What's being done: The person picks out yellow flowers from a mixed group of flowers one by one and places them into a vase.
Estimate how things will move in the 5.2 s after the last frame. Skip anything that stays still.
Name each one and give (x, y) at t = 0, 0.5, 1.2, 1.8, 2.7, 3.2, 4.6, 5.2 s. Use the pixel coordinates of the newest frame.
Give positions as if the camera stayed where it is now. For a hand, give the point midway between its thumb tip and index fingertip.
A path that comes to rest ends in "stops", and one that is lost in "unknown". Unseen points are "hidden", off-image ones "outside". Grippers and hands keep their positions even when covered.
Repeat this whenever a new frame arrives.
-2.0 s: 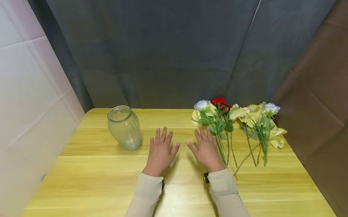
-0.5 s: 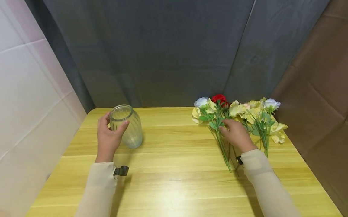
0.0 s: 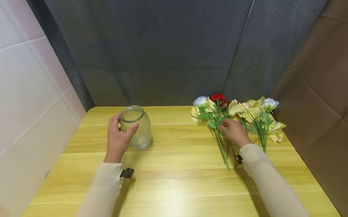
clear glass vase: (136, 128) (144, 131) (150, 137) stops
red carnation: (219, 104) (219, 104) (217, 103) (225, 94) (215, 102) (213, 104) stops
yellow flower: (235, 108) (235, 108) (235, 108) (235, 108) (235, 108) (235, 108) (233, 106) (234, 96)
left hand: (124, 118) (132, 122) (139, 128) stops
right hand: (212, 124) (210, 128) (213, 130) (222, 125) (216, 127) (211, 131) (226, 123) (224, 113)

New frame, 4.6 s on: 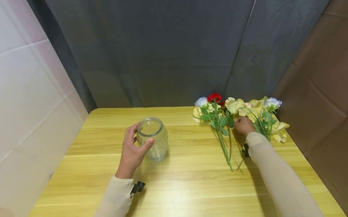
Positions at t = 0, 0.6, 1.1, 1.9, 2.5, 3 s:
clear glass vase: (153, 139) (155, 139) (161, 138) (162, 138) (165, 138) (167, 138)
yellow flower: (235, 107) (237, 97) (240, 86) (244, 87) (262, 93) (264, 100)
left hand: (141, 130) (144, 130) (150, 130) (151, 129) (154, 129) (156, 129)
right hand: (229, 124) (227, 113) (222, 105) (212, 108) (219, 107) (220, 108)

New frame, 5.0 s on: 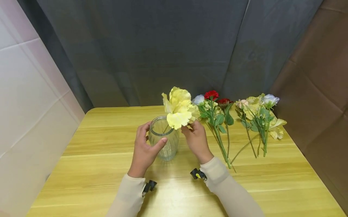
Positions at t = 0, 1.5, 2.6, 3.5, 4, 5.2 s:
red carnation: (212, 101) (212, 101) (238, 98) (236, 102) stops
pale blue rose with leaves: (202, 107) (202, 107) (202, 107) (202, 107) (203, 107) (236, 90)
right hand: (174, 123) (213, 137) (237, 129) (218, 132) (211, 138) (238, 126)

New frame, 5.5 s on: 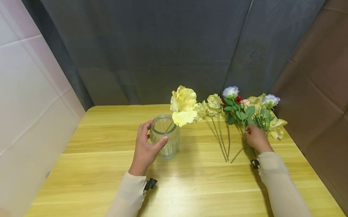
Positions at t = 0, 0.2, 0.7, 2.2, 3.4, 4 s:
yellow flower: (214, 103) (214, 103) (214, 103) (215, 90) (225, 85) (254, 88)
right hand: (236, 130) (236, 130) (223, 120) (210, 113) (205, 109) (216, 106)

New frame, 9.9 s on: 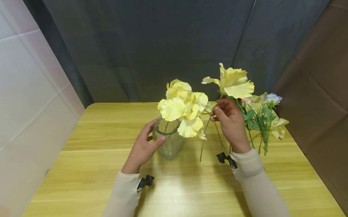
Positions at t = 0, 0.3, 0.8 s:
yellow flower: (232, 84) (256, 88) hidden
right hand: (207, 105) (217, 103) unknown

